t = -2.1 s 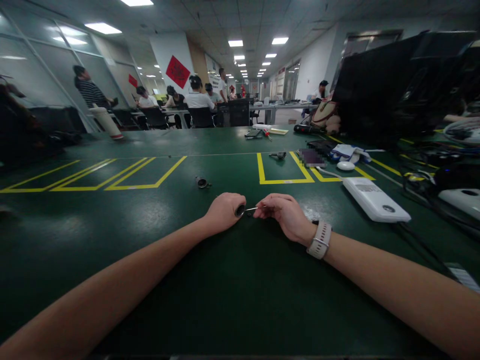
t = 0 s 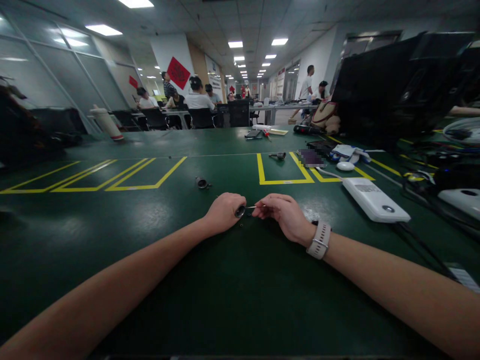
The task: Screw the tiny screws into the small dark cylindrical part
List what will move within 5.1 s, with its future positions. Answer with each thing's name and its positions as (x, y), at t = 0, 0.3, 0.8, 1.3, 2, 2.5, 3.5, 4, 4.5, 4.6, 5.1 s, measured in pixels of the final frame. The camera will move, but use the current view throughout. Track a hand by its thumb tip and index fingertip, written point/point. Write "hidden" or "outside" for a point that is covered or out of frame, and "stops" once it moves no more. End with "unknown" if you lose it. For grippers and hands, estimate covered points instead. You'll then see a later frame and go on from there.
small dark cylindrical part with silver rim: (240, 211) (241, 211) (239, 209) (234, 196) (221, 189) (203, 179) (220, 213) (234, 224) (249, 240) (250, 240) (242, 231)
purple-handled screwdriver: (263, 207) (265, 208) (269, 209) (270, 209) (266, 202) (241, 194) (274, 236) (277, 240) (277, 248) (280, 245) (285, 234)
left hand: (241, 210)/(242, 213) (241, 210)/(242, 213) (239, 209)/(240, 211) (239, 198)/(235, 196) (234, 188)/(226, 188) (223, 175)/(214, 179) (223, 218)/(224, 201) (238, 232)/(238, 213) (253, 251)/(260, 230) (253, 252)/(260, 231) (246, 239)/(249, 217)
right hand: (262, 201)/(257, 207) (265, 201)/(260, 208) (267, 204)/(265, 212) (263, 203)/(263, 215) (257, 202)/(251, 201) (234, 200)/(232, 196) (261, 230)/(258, 245) (258, 237)/(259, 251) (256, 247)/(259, 263) (260, 244)/(261, 259) (266, 229)/(268, 245)

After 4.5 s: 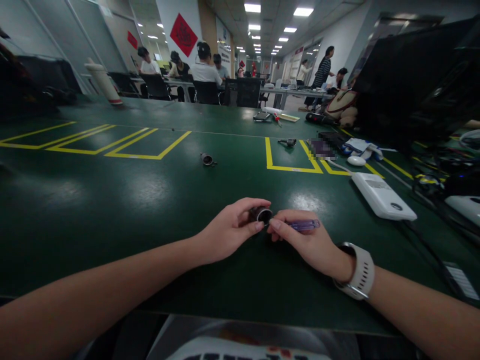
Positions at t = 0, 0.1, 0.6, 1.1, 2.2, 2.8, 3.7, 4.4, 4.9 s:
small dark cylindrical part with silver rim: (262, 215) (263, 216) (256, 205) (248, 196) (249, 203) (248, 208) (248, 209) (238, 192) (244, 190)
purple-handled screwdriver: (293, 226) (296, 223) (302, 213) (294, 218) (286, 237) (279, 253) (279, 255) (290, 225) (296, 242)
left hand: (265, 227)/(275, 207) (265, 228)/(274, 208) (260, 213)/(264, 193) (253, 202)/(255, 186) (253, 207)/(256, 191) (252, 208)/(257, 196) (253, 207)/(259, 196) (247, 200)/(243, 182) (246, 194)/(246, 179)
right hand: (270, 222)/(271, 239) (275, 220)/(274, 235) (282, 206)/(281, 222) (275, 213)/(275, 230) (272, 235)/(264, 232) (267, 244)/(258, 242) (268, 245)/(255, 242) (273, 224)/(276, 235) (275, 240)/(280, 255)

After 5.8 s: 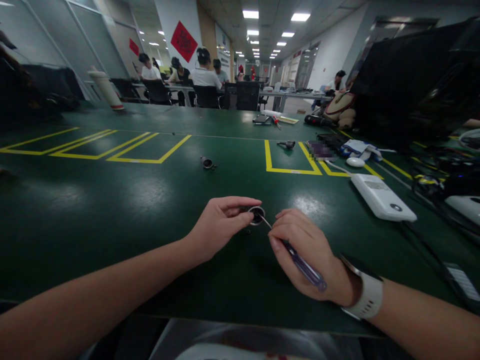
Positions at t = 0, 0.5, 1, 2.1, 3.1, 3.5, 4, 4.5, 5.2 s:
small dark cylindrical part with silver rim: (256, 215) (253, 216) (251, 216) (245, 197) (257, 210) (256, 213) (255, 217) (253, 214) (243, 190)
purple-handled screwdriver: (293, 254) (292, 259) (296, 259) (291, 249) (284, 260) (281, 269) (283, 273) (286, 260) (278, 186)
left hand: (258, 217)/(262, 203) (255, 214)/(263, 205) (254, 213)/(262, 205) (249, 204)/(248, 187) (257, 217)/(258, 200) (257, 217)/(255, 207) (254, 217)/(258, 212) (254, 214)/(257, 206) (255, 196)/(247, 188)
right hand: (276, 243)/(268, 247) (275, 247)/(267, 251) (280, 248)/(272, 255) (276, 243)/(269, 254) (274, 246)/(262, 250) (267, 253)/(260, 255) (265, 256)/(261, 260) (273, 249)/(260, 250) (257, 185)/(262, 188)

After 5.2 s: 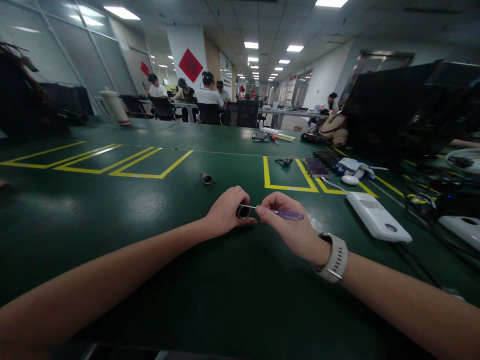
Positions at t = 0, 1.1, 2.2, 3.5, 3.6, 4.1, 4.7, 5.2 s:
purple-handled screwdriver: (276, 212) (267, 219) (274, 214) (271, 203) (273, 201) (271, 206) (270, 208) (270, 212)
left hand: (254, 217)/(247, 209) (245, 212)/(247, 214) (245, 215)/(246, 216) (247, 209)/(248, 210) stops
right hand: (257, 211)/(261, 213) (256, 217)/(254, 225) (263, 210)/(260, 220) (268, 198)/(265, 204) (271, 196)/(267, 201) (271, 200)/(268, 205) (262, 205)/(256, 212) (260, 209)/(256, 215)

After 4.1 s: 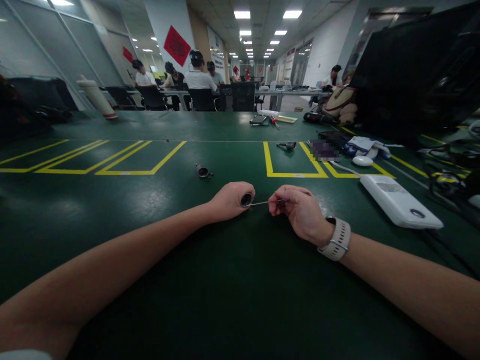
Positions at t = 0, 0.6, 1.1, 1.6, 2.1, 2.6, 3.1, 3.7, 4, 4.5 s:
right hand: (277, 193)/(273, 201) (265, 201)/(259, 210) (264, 206)/(259, 215) (271, 192)/(266, 200) (271, 191)/(266, 199) (277, 193)/(274, 202) (276, 194)/(272, 203) (269, 198)/(263, 208) (269, 198)/(263, 209) (272, 192)/(267, 202)

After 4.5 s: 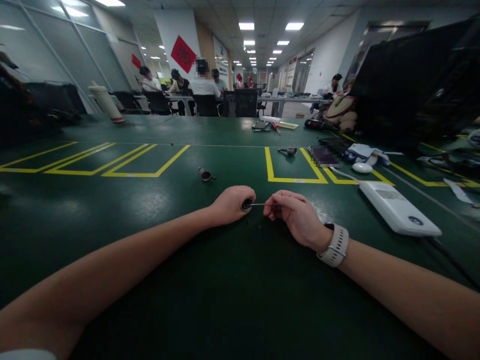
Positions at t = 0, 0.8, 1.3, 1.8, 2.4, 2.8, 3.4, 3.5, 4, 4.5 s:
small dark cylindrical part with silver rim: (247, 204) (246, 203) (239, 182) (236, 178) (239, 202) (260, 236) (262, 240) (265, 244) (266, 252) (263, 252)
purple-handled screwdriver: (275, 205) (286, 206) (272, 203) (253, 256) (309, 243) (315, 245) (346, 315) (345, 318) (319, 317) (313, 323)
tiny dark screw: hidden hidden hidden hidden (282, 277) (282, 277) (279, 261) (277, 252) hidden hidden
left hand: (249, 205)/(251, 207) (250, 205)/(251, 206) (243, 189)/(243, 181) (242, 181)/(239, 172) (259, 210)/(253, 192) (266, 241)/(264, 221) (268, 250)/(267, 226) (271, 253)/(271, 229) (274, 255)/(274, 239) (272, 251)/(276, 241)
right hand: (273, 196)/(268, 206) (279, 196)/(279, 210) (262, 204)/(256, 198) (248, 265)/(232, 257) (303, 249)/(286, 245) (306, 237)/(307, 263) (312, 306)/(302, 308) (312, 304)/(299, 302) (298, 295)/(286, 301) (295, 300)/(283, 306)

